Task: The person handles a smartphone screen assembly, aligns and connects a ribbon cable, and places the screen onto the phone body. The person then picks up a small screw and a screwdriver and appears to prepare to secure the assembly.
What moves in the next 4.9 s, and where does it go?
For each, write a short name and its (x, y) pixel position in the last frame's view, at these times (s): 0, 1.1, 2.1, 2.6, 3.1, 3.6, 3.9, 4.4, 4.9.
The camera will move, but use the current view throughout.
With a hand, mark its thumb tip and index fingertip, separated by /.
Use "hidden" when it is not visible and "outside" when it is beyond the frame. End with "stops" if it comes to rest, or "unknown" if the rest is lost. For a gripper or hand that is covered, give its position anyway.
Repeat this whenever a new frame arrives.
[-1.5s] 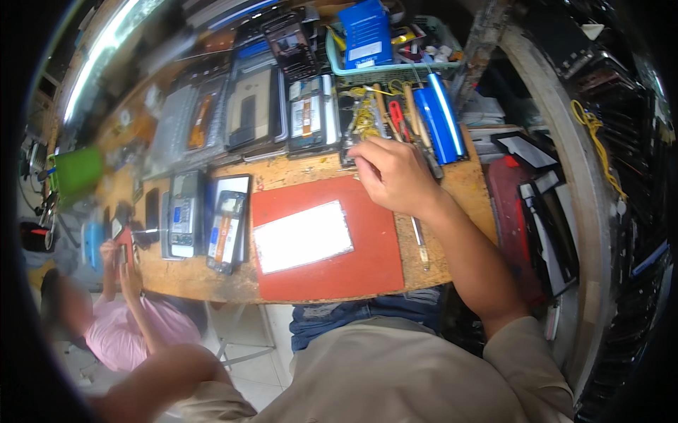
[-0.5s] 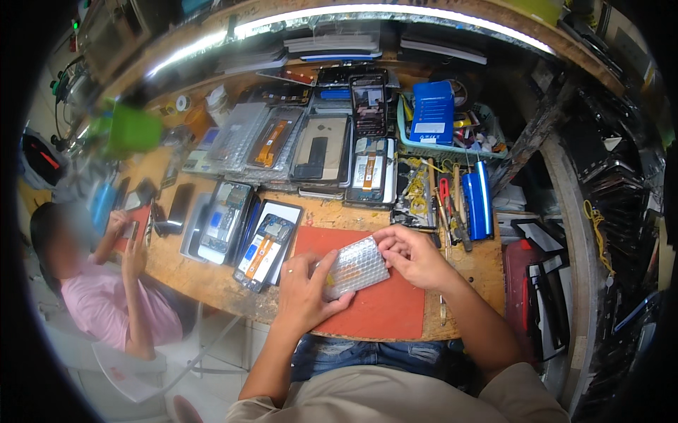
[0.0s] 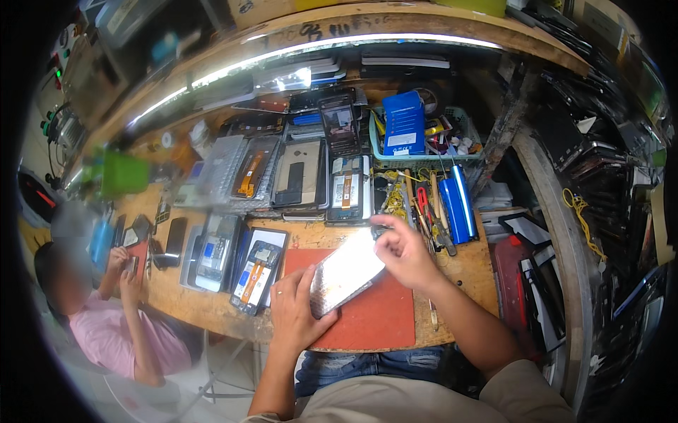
phone screen assembly with orange ribbon cable: (352, 269) (383, 233) (372, 224) (356, 218) (363, 219) (372, 218) (385, 221) (382, 217) (340, 207)
bubble wrap sleeve: (345, 273) (384, 169) stops
small yellow tape piece: hidden (381, 238) (377, 235) (361, 234) (368, 241) (370, 245) (374, 243) (381, 239) (389, 235)
left hand: (332, 309)/(312, 266) (361, 241)/(367, 232) (365, 236)/(367, 230) (365, 239)/(356, 218) (371, 245)/(361, 224) (375, 252)/(366, 224) (369, 255)/(371, 226) (362, 250)/(367, 221) (347, 232)/(336, 210)
right hand: (375, 248)/(374, 220) (420, 206)/(422, 185) (382, 251)/(377, 238) (386, 242)/(386, 224) (379, 246)/(378, 238) (380, 245)/(383, 243) (380, 244)/(383, 243) (379, 244)/(378, 242) (398, 236)/(396, 236)

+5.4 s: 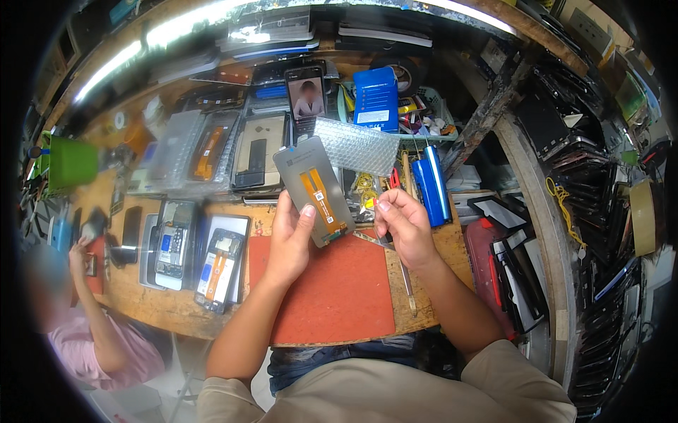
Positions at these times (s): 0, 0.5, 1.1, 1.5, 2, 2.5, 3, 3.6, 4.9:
phone screen assembly with orange ribbon cable: (314, 191) (314, 197) (314, 207) (312, 202) (305, 208) (307, 274) stops
small yellow tape piece: (370, 203) (375, 197) (378, 176) hidden hidden hidden hidden hidden hidden
small blue film strip: hidden (334, 249) (326, 263) (333, 258) (334, 264) hidden hidden (337, 323) hidden
left hand: (311, 206)/(310, 186) (310, 210)/(310, 194) (303, 211)/(307, 201) (304, 209)/(307, 198) (300, 216)/(297, 199) (307, 292)/(279, 262) (342, 330)/(315, 302) (340, 336)/(326, 312) (327, 316)/(319, 315)
right hand: (381, 202)/(377, 206) (386, 197)/(382, 203) (391, 192)/(384, 190) (369, 209)/(357, 211) (351, 229)/(341, 224) (346, 229)/(344, 230) (363, 294)/(360, 290) (348, 344)/(354, 330) (342, 326)/(350, 324)

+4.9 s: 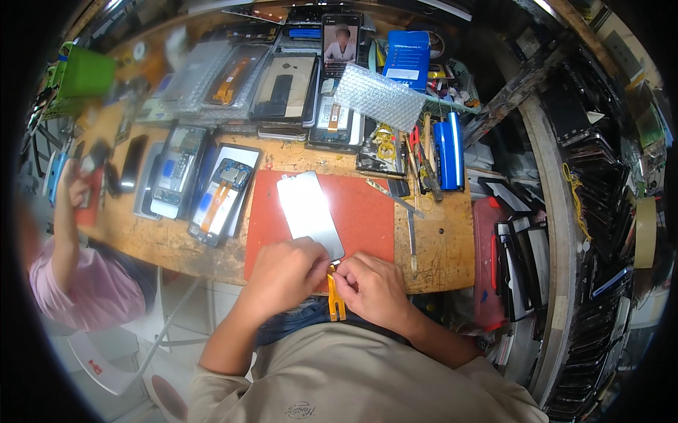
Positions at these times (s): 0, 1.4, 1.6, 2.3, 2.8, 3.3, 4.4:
left hand: (325, 264)/(317, 263) (246, 251)/(240, 263) (254, 254)/(249, 258) (307, 282)/(314, 265) (306, 281)/(311, 261) (320, 285)/(320, 262) (294, 278)/(299, 263)
right hand: (338, 278)/(347, 276) (331, 262)/(329, 252) (324, 245)/(328, 238) (319, 241)/(326, 235) (320, 240)/(327, 234) (331, 235)/(330, 217) (331, 243)/(328, 226)

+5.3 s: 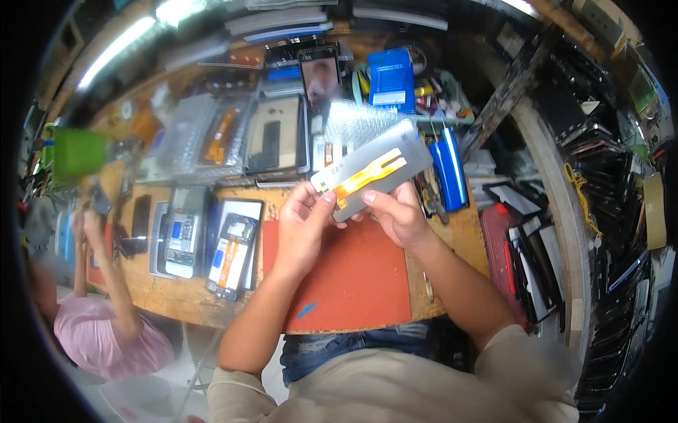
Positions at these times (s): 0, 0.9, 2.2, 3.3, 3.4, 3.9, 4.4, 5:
phone screen assembly with orange ribbon cable: (372, 170) (388, 171) (382, 174) stops
left hand: (322, 187)/(333, 189) (344, 214)/(343, 217) (329, 207)/(328, 210) (344, 217)/(341, 221) (346, 220)/(343, 223) (339, 215)/(337, 218) (345, 221)/(342, 224) (344, 227)/(345, 224)
right hand: (366, 187)/(357, 172) (359, 194)/(356, 179) (358, 200)/(355, 178) (358, 200)/(356, 174) (358, 200)/(356, 174) (357, 199)/(354, 177) stops

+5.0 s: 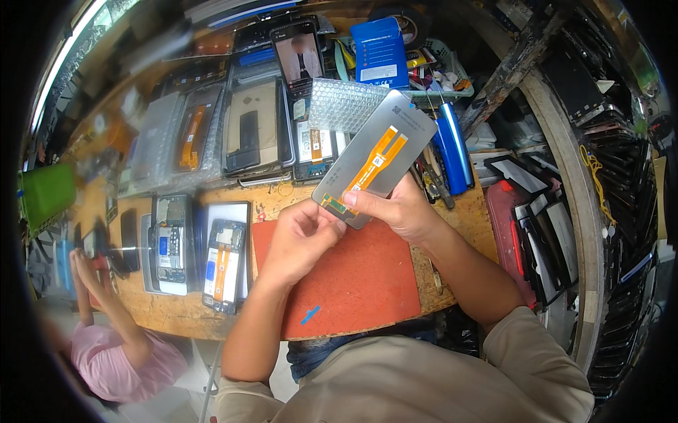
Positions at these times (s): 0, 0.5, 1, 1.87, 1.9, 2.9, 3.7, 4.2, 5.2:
phone screen assembly with orange ribbon cable: (375, 160) (374, 161) (367, 162) (341, 180) (340, 179) (339, 198) (316, 219) (301, 237) (357, 198)
left hand: (340, 223)/(341, 219) (301, 202)/(301, 206) (336, 212)/(340, 203) (327, 210)/(334, 208) (327, 209)/(333, 207) (299, 202)/(312, 203) outside/(170, 414) outside (154, 314)/(137, 268)
right hand: (348, 197)/(341, 171) (347, 200)/(340, 172) (348, 191)/(338, 174) (377, 148)/(387, 119) (374, 153)/(388, 118) (328, 245)/(345, 175) (314, 229)/(314, 204) (301, 246)/(298, 225) (350, 181)/(337, 160)

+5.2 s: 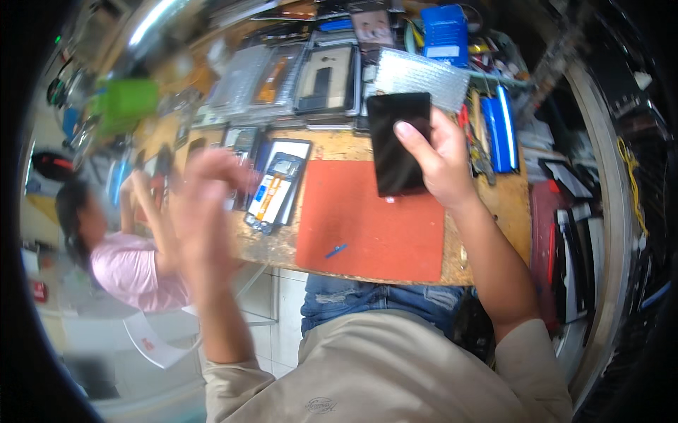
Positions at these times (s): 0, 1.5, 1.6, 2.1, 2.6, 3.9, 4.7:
phone screen assembly with orange ribbon cable: (402, 144) (383, 167) (383, 167) (383, 167) (384, 167) (400, 158) (415, 145)
open phone body with white battery and orange cable: (273, 192) (273, 192) (273, 192) (273, 192) (273, 192) (294, 201) (375, 243)
left hand: (200, 192)/(201, 157) (325, 224)/(292, 193) (326, 223)/(294, 193) (317, 217)/(310, 202) (318, 214)/(314, 202) (306, 212)/(266, 175) (373, 279)/(370, 270)
right hand: (398, 127)/(390, 110) (378, 154)/(372, 140) (378, 153)/(372, 139) (377, 153)/(372, 140) (377, 152)/(373, 141) (402, 128)/(391, 119) (427, 111)/(416, 101)

